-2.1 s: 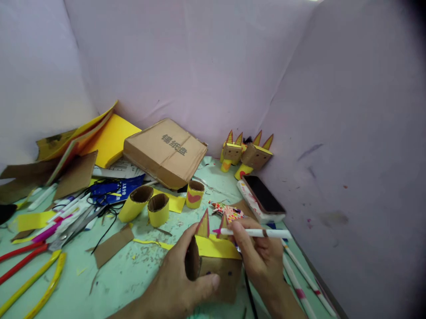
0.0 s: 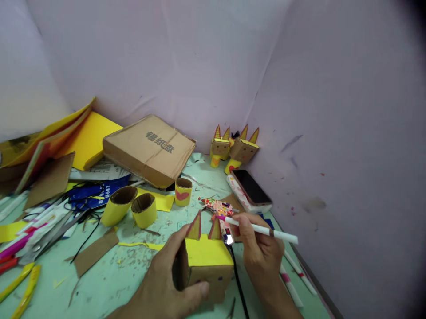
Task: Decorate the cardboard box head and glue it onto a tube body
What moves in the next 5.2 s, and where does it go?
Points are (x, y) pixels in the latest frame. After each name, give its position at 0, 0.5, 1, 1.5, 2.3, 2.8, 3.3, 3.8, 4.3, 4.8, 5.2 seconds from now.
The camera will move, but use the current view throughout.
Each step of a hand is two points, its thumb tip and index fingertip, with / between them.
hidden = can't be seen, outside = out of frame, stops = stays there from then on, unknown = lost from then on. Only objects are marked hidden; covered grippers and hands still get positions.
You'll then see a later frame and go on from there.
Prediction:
cardboard box head with yellow top and pointed ears: (206, 265) (207, 265) (206, 265) (206, 265) (206, 264) (206, 263) (203, 261) (201, 263) (201, 237) stops
white marker with pink tip: (260, 229) (256, 232) (250, 235) (252, 234) (248, 235) (261, 234) (239, 238) (270, 235) (227, 230) (226, 226) (286, 229)
left hand: (199, 280)/(191, 224) (201, 280)/(192, 223) (200, 278)/(191, 223) (200, 280)/(191, 223) (199, 279)/(190, 223) (200, 278)/(188, 222) (201, 277)/(191, 220) (199, 279)/(192, 219) (196, 260)/(183, 207) (181, 247)/(179, 208) (155, 257)/(143, 279)
right hand: (241, 217)/(231, 227) (238, 221)/(228, 230) (233, 226)/(224, 236) (234, 223)/(226, 236) (232, 226)/(224, 240) (240, 222)/(231, 231) (221, 227)/(211, 239) (248, 219)/(239, 213) (206, 256)/(212, 207) (208, 246)/(218, 204) (267, 210)/(263, 206)

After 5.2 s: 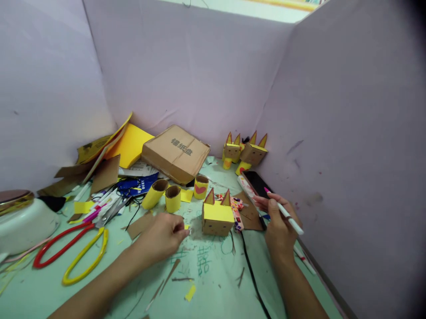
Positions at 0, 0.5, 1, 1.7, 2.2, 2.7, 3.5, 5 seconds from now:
white marker with pink tip: (284, 212) (294, 215) (279, 208) (242, 209) (261, 207) (262, 220) (239, 224) hidden
left hand: (185, 227)/(179, 240) (192, 228)/(193, 206) (182, 210)/(183, 208) (213, 223)/(204, 199) (205, 221)/(200, 202) (192, 225)/(192, 214) (189, 227)/(190, 235) (193, 236)/(200, 234)
right hand: (269, 198)/(267, 196) (277, 199)/(279, 197) (258, 203)/(269, 190) (226, 215)/(231, 197) (244, 206)/(248, 195) (259, 212)/(245, 208) (236, 217)/(227, 225) unknown

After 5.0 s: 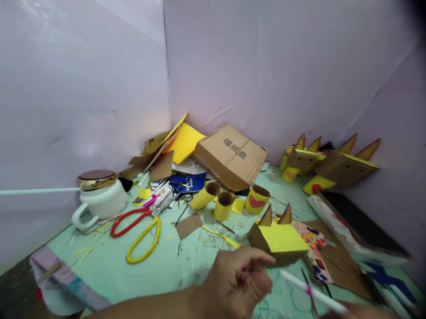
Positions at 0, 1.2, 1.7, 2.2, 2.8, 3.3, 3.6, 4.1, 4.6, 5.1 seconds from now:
cardboard box head with yellow top and pointed ears: (278, 242) (278, 242) (278, 242) (278, 242) (278, 242) (278, 242) (278, 242) (282, 242) (290, 250) (284, 247)

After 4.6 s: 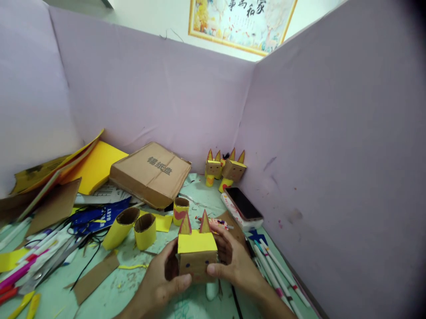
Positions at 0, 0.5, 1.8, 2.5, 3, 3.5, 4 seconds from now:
cardboard box head with yellow top and pointed ears: (197, 254) (195, 253) (193, 259) (182, 245) (185, 248) (192, 256) (183, 263)
left hand: (190, 277)/(193, 237) (187, 270)/(188, 236) (186, 271)/(193, 238) (184, 258)/(171, 229) (180, 249)/(176, 234) (182, 247)/(185, 233) (179, 267)/(172, 239)
right hand: (210, 273)/(207, 226) (207, 268)/(202, 231) (204, 271)/(201, 235) (263, 220)/(265, 218) (251, 223)/(256, 224) (198, 277)/(205, 233) (211, 261)/(215, 230)

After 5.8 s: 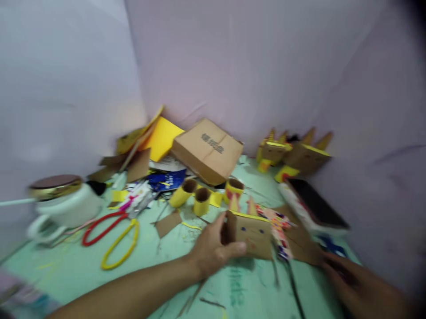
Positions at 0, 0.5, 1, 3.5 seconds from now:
left hand: (250, 249)/(242, 215) (243, 260)/(231, 216) (239, 246)/(227, 212) (142, 204)/(139, 199)

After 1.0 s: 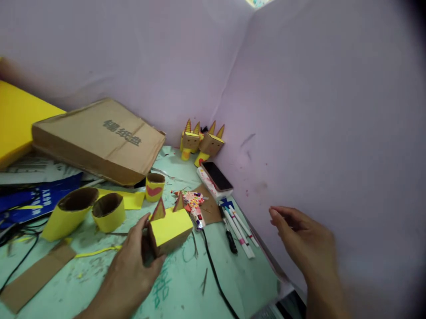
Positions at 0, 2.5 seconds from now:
left hand: (162, 246)/(148, 215) outside

